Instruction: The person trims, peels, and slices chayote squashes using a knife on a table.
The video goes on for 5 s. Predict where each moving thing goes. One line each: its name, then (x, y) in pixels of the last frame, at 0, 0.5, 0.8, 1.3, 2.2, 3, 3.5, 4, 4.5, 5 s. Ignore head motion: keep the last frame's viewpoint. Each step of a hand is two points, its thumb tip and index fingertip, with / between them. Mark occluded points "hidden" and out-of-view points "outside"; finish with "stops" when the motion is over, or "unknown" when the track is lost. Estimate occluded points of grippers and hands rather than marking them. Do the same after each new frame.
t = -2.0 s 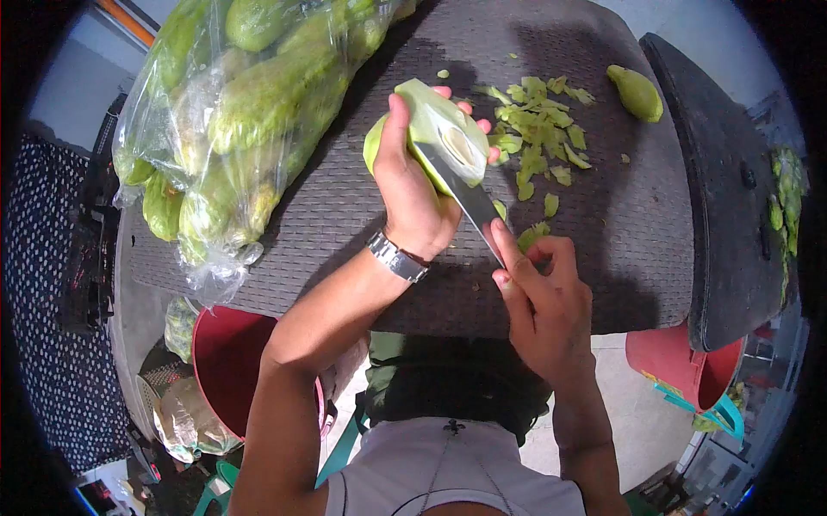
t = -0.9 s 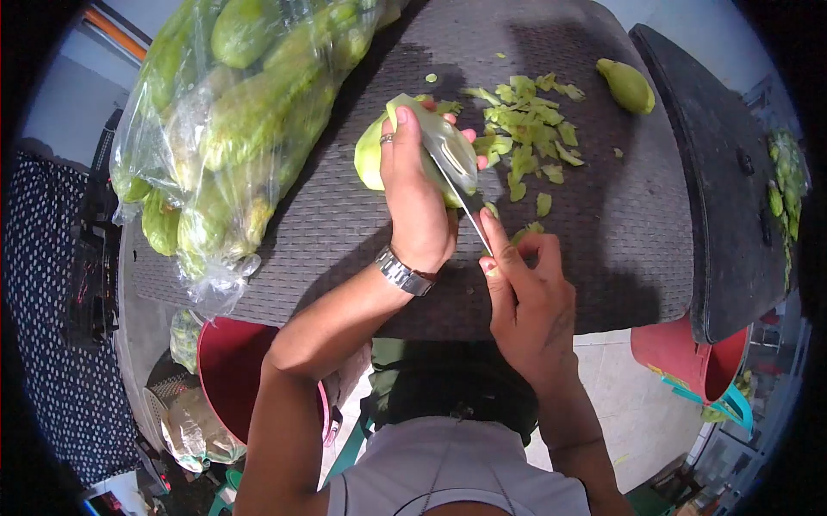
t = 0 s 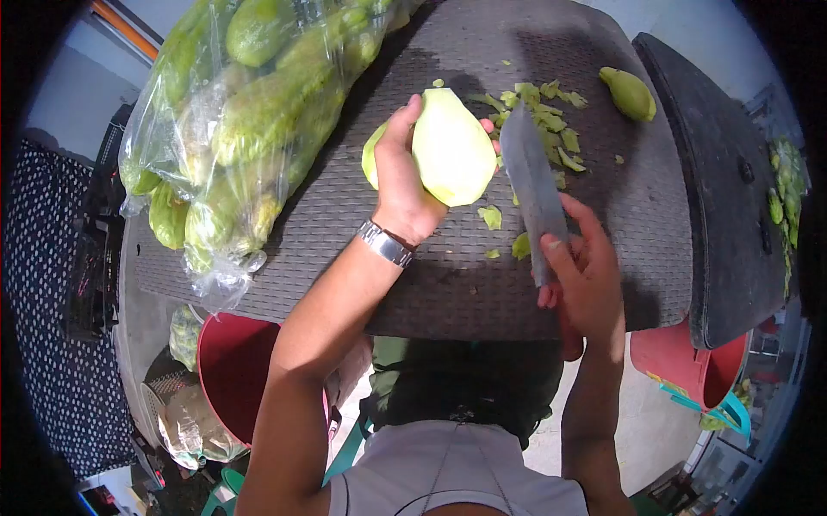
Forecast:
peeled chayote half: (454, 147) (450, 149) (455, 155) (462, 161) (432, 139) (424, 138) (435, 142) (443, 147) (443, 149) (455, 159)
large knife with red handle: (547, 232) (529, 241) (528, 237) (522, 230) (497, 244) (487, 243) (480, 235) (477, 221) (548, 220) (514, 214)
left hand: (415, 96)/(464, 103) (416, 94)/(468, 108) (427, 101)/(472, 111) (439, 106)/(476, 113) (374, 97)/(440, 94) (362, 107)/(426, 94) (366, 115)/(433, 98) (377, 118)/(443, 106) (398, 97)/(454, 109) (423, 104)/(461, 112)
right hand: (549, 240)/(546, 208) (533, 272)/(543, 214) (531, 261)/(542, 212) (526, 255)/(537, 207) (512, 294)/(508, 247) (503, 297)/(494, 248) (488, 290)/(484, 239) (494, 268)/(486, 224) (557, 232)/(548, 217) (519, 224)/(520, 222)

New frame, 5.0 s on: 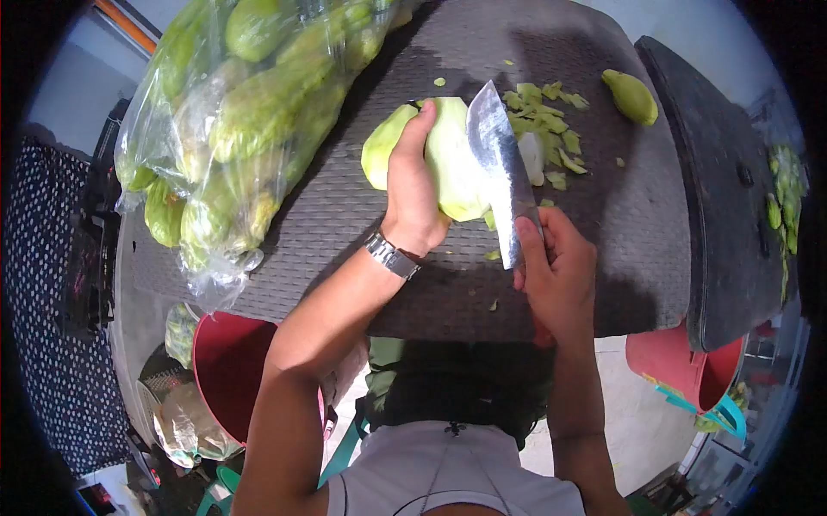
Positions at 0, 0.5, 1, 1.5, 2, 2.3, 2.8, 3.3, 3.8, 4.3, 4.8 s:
peeled chayote half: (457, 159) (451, 156) (459, 159) (466, 170) (461, 177) (462, 157) (459, 153) (431, 138) (428, 135) (435, 137) (428, 138)
large knife with red handle: (516, 215) (515, 238) (526, 255) (549, 253) (563, 243) (568, 222) (559, 232) (503, 247) (497, 247) (495, 241) (487, 241)
left hand: (426, 102)/(464, 111) (428, 102)/(473, 119) (446, 99)/(489, 124) (471, 106)/(505, 133) (467, 111)/(504, 145) (443, 95)/(494, 123) (431, 91)/(479, 108) (372, 91)/(437, 93) (366, 91)/(432, 89) (371, 93)/(440, 92) (360, 95)/(431, 91)
right hand: (521, 226)/(521, 224) (526, 248)/(525, 251) (538, 265)/(534, 272) (565, 259)/(562, 251) (582, 245)/(579, 237) (580, 230)/(576, 232) (570, 241)/(572, 251) (523, 298)/(515, 249) (510, 301)/(509, 251) (512, 291)/(507, 244) (498, 290)/(498, 245)

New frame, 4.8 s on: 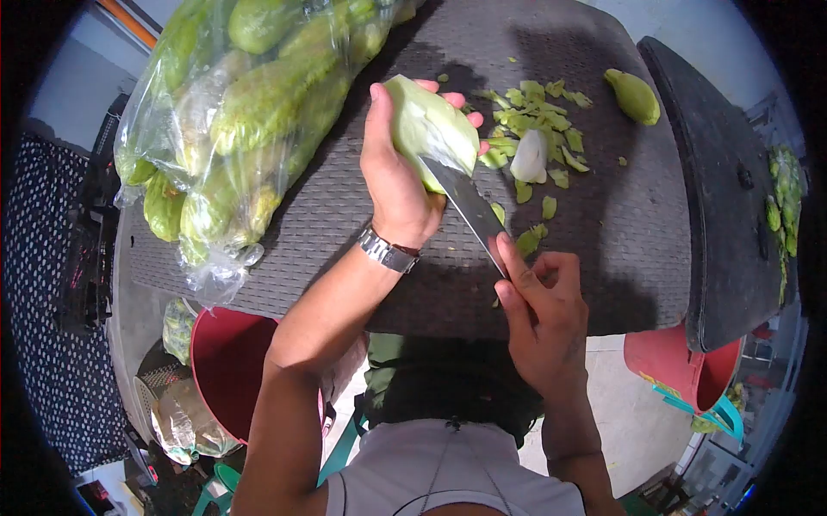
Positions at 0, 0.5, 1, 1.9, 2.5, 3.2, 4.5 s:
peeled chayote half: (433, 133) (437, 135) (438, 136) (471, 165) (477, 182) (463, 157) (434, 121)
large knife with red handle: (491, 237) (501, 241) (544, 253) (567, 203) (565, 215) (564, 210) (571, 219)
left hand: (365, 88)/(437, 86) (369, 87)/(441, 89) (390, 77)/(445, 92) (457, 100)/(503, 123) (467, 111)/(513, 141) (453, 97)/(490, 127) (389, 65)/(448, 76)
right hand: (502, 287)/(502, 241) (510, 290)/(511, 248) (549, 266)/(540, 246) (577, 214)/(581, 214) (572, 223)/(578, 224) (574, 220)/(582, 214) (581, 226)/(587, 219)

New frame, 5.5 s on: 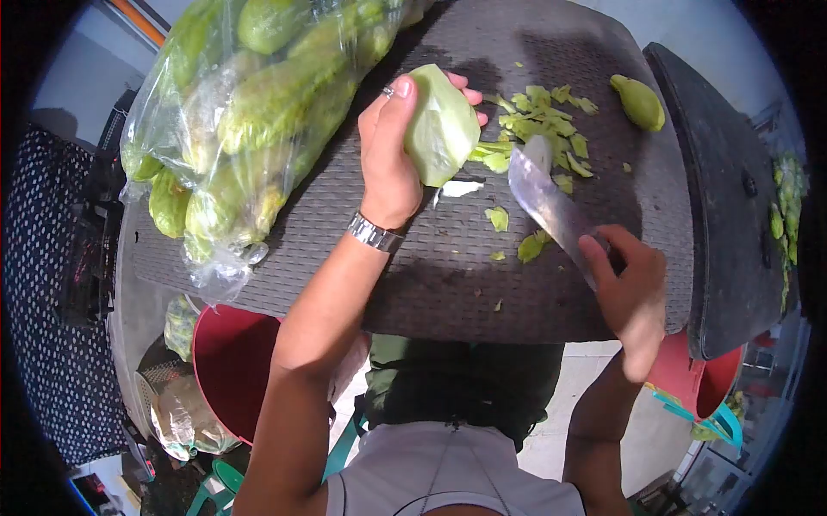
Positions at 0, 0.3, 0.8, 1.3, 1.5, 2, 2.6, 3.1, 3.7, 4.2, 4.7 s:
peeled chayote half: (441, 125) (448, 137) (458, 153) (463, 163) (427, 189) (394, 248) (507, 198) (464, 207) (396, 220) (475, 229) (474, 233)
large knife with red handle: (579, 240) (567, 225) (584, 207) (604, 211) (603, 215) (595, 230) (597, 229) (595, 229) (594, 229) (602, 202) (607, 205)
left hand: (391, 74)/(457, 80) (411, 82)/(464, 96) (451, 125)/(483, 116) (454, 107)/(478, 120) (427, 142)/(443, 147) (376, 174)/(424, 206) (507, 146)/(526, 165) (491, 160)/(495, 183) (355, 148)/(450, 189) (470, 192)/(529, 174) (461, 177)/(520, 187)
right hand: (590, 242)/(596, 238) (570, 229)/(580, 230) (588, 215)/(581, 221) (602, 218)/(596, 216) (604, 215)/(600, 215) (597, 218)/(592, 222) (599, 218)/(595, 221) (597, 220)/(593, 220) (596, 222)/(593, 220) (546, 203)/(596, 182) (574, 204)/(610, 188)

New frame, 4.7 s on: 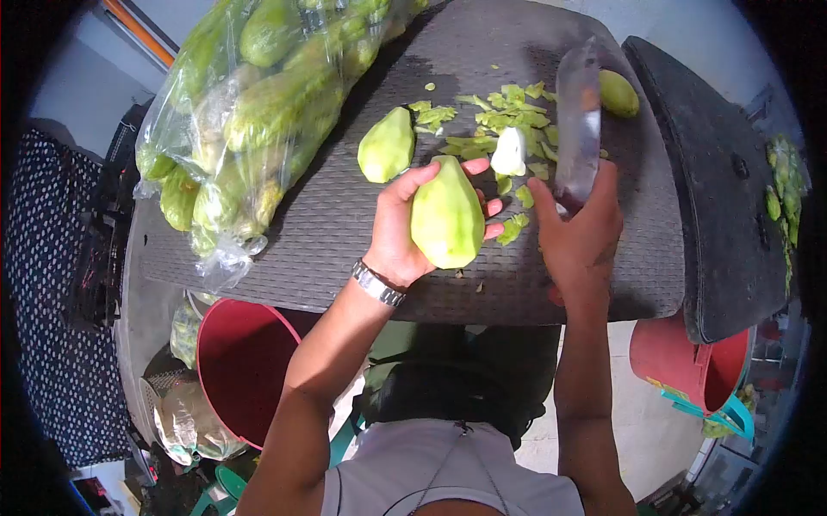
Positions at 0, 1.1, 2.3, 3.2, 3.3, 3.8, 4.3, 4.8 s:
peeled chayote half: (447, 214) (296, 385) hidden hidden hidden hidden hidden hidden
peeled chayote half: (386, 146) (386, 146) (396, 133) (450, 169) (448, 169) (455, 171) (458, 174) (461, 176)
large knife with red handle: (574, 181) (562, 223) (558, 222) (506, 131) (499, 126) (466, 158) (469, 156) (515, 97)
left hand: (430, 163)/(489, 171) (293, 363)/(300, 364) (415, 160)/(396, 111) (456, 168)/(480, 145) (456, 165)/(479, 142) (457, 177)/(467, 148) (465, 176)/(479, 161) (464, 189)/(469, 153)
right hand: (541, 182)/(575, 165) (552, 218)/(556, 214) (551, 229)/(555, 208) (493, 160)/(519, 150) (487, 146)/(515, 130) (452, 185)/(487, 109) (453, 184)/(490, 120) (518, 111)/(533, 114)

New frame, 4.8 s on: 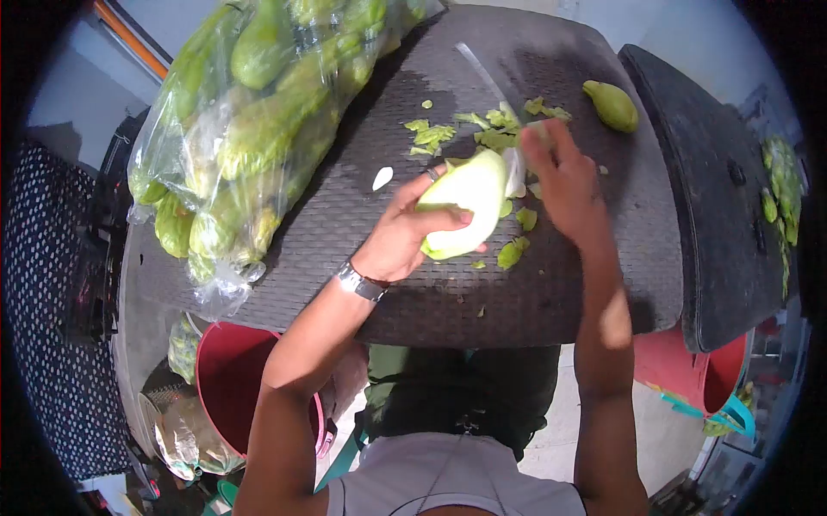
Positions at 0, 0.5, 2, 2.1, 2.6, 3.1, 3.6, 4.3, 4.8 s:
peeled chayote half: (463, 205) (423, 172) (402, 197) (405, 196) (399, 172) (402, 171) (407, 161) (440, 174) (444, 179)
large knife with red handle: (517, 119) (532, 139) (516, 194) (515, 196) (533, 192) (526, 191) (483, 149) (454, 174) (456, 170)
left hand: (465, 219)/(470, 178) (417, 172)/(408, 144) (376, 147)/(410, 150) (381, 149)/(412, 153) (404, 171)/(416, 150) (401, 151)/(408, 143) (405, 154)/(411, 143) (439, 197)/(434, 160) (447, 197)/(443, 165)
right hand: (520, 135)/(534, 136) (547, 145)/(552, 145) (505, 187)/(510, 171) (506, 185)/(510, 174) (523, 172)/(524, 168) (525, 173)/(500, 140) (461, 162)/(498, 174) (436, 207)/(475, 138) (436, 200)/(479, 148)

